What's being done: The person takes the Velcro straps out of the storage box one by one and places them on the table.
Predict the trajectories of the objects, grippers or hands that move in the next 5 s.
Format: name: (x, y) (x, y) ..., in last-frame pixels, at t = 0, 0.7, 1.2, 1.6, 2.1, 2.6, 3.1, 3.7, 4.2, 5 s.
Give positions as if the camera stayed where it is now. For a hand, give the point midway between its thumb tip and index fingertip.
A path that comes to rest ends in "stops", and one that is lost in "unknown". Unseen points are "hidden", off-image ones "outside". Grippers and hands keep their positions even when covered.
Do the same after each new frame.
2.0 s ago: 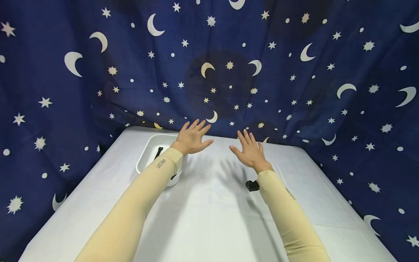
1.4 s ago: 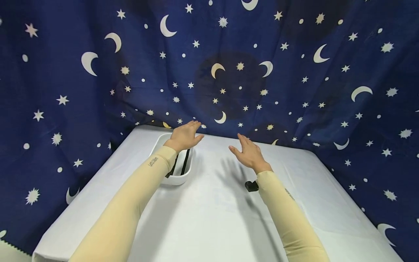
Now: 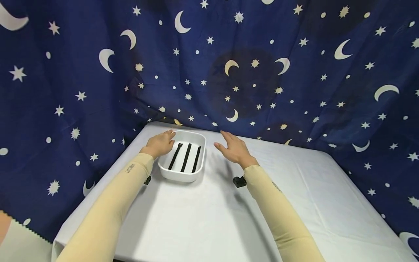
left hand: (180, 136) (174, 142) (175, 142) (175, 143) (176, 142) (177, 142) stops
right hand: (225, 137) (214, 139) (208, 139) (202, 141) (195, 145) (187, 153) (184, 164) (179, 167) (180, 167) (183, 166)

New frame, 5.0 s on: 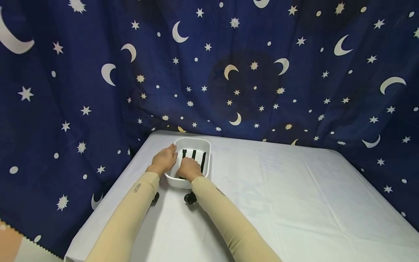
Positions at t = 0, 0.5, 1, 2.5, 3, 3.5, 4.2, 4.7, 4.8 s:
black Velcro strap: (182, 159) (180, 160) (181, 159) (190, 154) (208, 148) (219, 150) (225, 160) (227, 162) (226, 163)
right hand: (188, 172) (188, 172) (189, 170) (199, 161) (216, 156) (227, 157) (232, 167) stops

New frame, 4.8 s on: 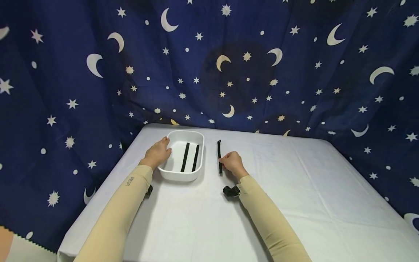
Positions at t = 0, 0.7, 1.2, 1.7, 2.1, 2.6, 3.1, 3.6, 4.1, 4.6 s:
right hand: (227, 162) (227, 164) (228, 166) (227, 166) (223, 157) (214, 151) (204, 150) (196, 151) (193, 156) (191, 158)

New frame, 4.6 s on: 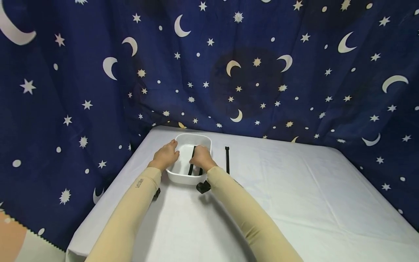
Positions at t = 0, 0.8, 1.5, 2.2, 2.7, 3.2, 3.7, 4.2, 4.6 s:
black Velcro strap: (192, 163) (192, 160) (189, 159) (191, 157) (191, 158) (190, 157) (193, 156) (195, 154) (200, 151)
right hand: (199, 162) (198, 165) (197, 166) (198, 164) (197, 163) (198, 161) (202, 159) (205, 157) (207, 154)

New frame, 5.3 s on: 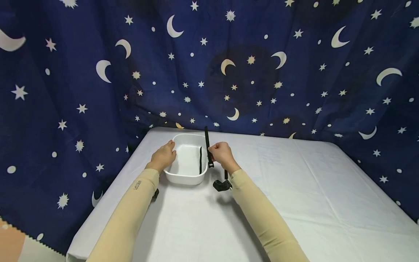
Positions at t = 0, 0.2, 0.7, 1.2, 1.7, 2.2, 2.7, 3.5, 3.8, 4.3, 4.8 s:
black Velcro strap: (208, 147) (212, 148) (225, 152) (234, 155) (237, 160) (238, 160) (236, 161) (242, 159) (242, 160) (230, 161) (230, 161)
right hand: (216, 151) (219, 152) (231, 156) (242, 159) (247, 164) (248, 165) (248, 166) (249, 167) (248, 167) (247, 166) (244, 159)

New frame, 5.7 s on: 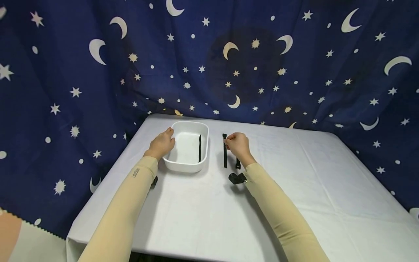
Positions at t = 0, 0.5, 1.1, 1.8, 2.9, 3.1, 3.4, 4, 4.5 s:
black Velcro strap: (200, 148) (200, 148) (200, 148) (200, 148) (200, 148) (199, 147) (199, 144) (199, 138) (198, 139)
right hand: (231, 141) (225, 137) (215, 137) (207, 140) (201, 144) (200, 145) (199, 147) (197, 150) (197, 151)

